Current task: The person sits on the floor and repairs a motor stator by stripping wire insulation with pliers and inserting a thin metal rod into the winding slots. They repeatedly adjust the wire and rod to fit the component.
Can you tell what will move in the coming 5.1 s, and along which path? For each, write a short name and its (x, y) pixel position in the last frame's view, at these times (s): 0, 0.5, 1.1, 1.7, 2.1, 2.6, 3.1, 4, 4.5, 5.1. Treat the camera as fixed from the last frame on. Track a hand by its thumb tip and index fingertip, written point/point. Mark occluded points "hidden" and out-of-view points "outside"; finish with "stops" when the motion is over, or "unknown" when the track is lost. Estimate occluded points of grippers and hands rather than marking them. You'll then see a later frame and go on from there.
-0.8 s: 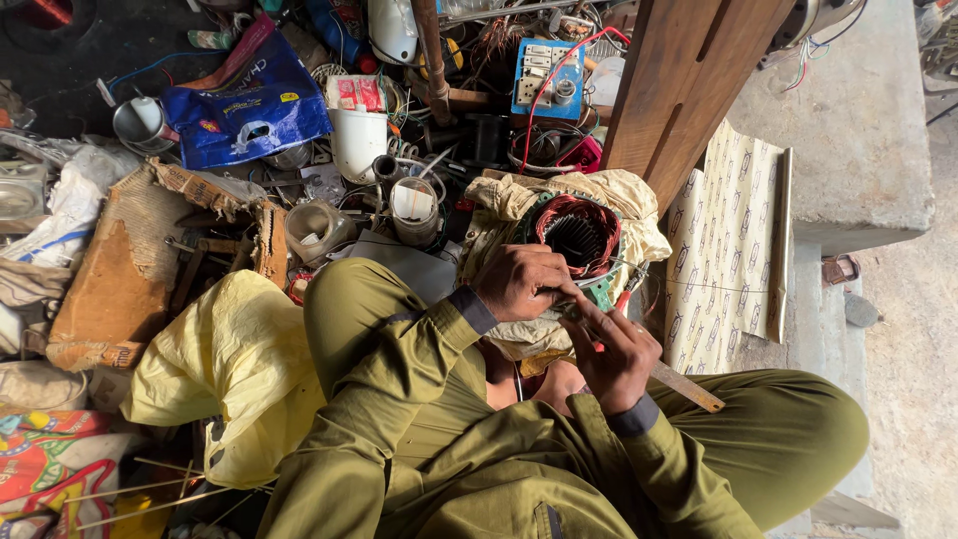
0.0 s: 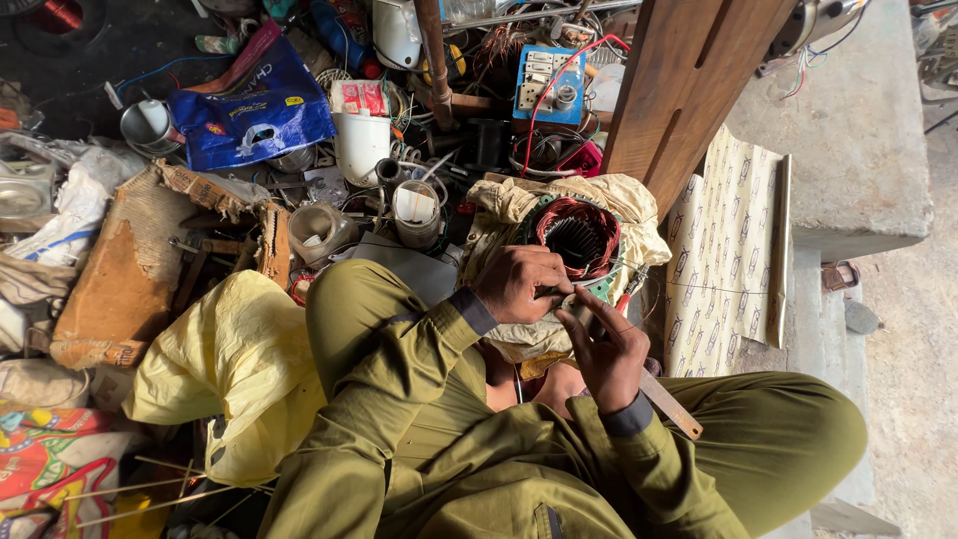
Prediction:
flat metal blade: (645, 382) (689, 432) (700, 334) (686, 363) (675, 383) (648, 367) (721, 447) (660, 325) (673, 329) (690, 336)
thin copper lead wire: (569, 299) (583, 307) (575, 300) (584, 310) (578, 307) (576, 296) (602, 283) (648, 260) (624, 268) (620, 278)
left hand: (556, 295)/(565, 291) (575, 307)/(576, 300) (553, 295)/(568, 293) (568, 303)/(578, 305) (562, 304)/(568, 300) (563, 301)/(565, 294) (565, 326)/(567, 298) (618, 273)/(623, 260) (616, 271)/(617, 256) (610, 273)/(608, 261)
right hand: (564, 317)/(581, 288) (572, 464)/(590, 431) (580, 322)/(580, 293) (629, 461)/(649, 432) (566, 329)/(598, 283) (563, 307)/(579, 282) (595, 479)/(628, 435) (653, 276)/(652, 258) (625, 283)/(627, 268) (696, 327)/(704, 297)

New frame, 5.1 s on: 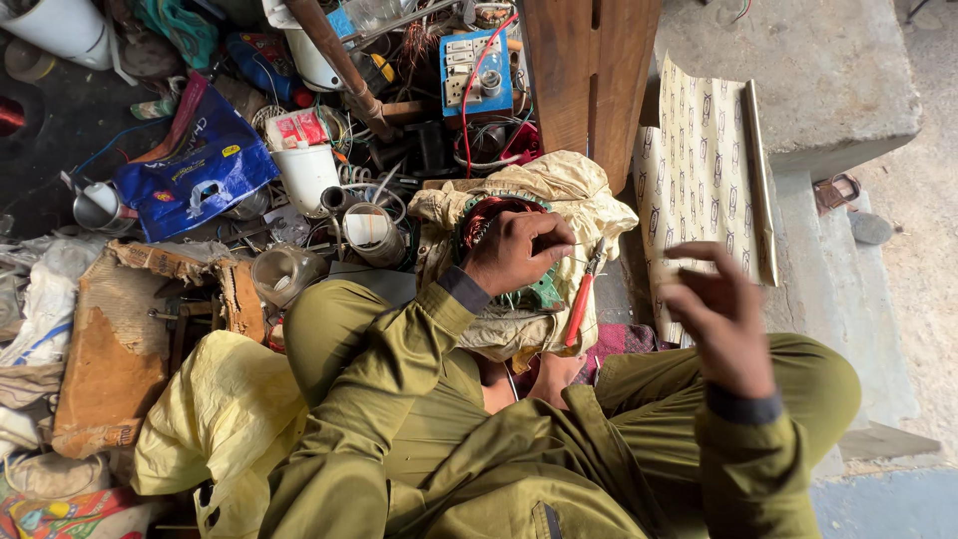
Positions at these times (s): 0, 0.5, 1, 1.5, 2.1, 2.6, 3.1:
flat metal blade: (660, 299) (642, 296) (624, 293) (640, 323) (653, 338) (663, 351) hidden
right hand: (663, 289)/(667, 256) (590, 261)/(579, 250) (607, 283)/(624, 246) (645, 273)/(633, 257) (597, 252)/(569, 253) (685, 257)/(658, 273) (599, 268)/(587, 264)

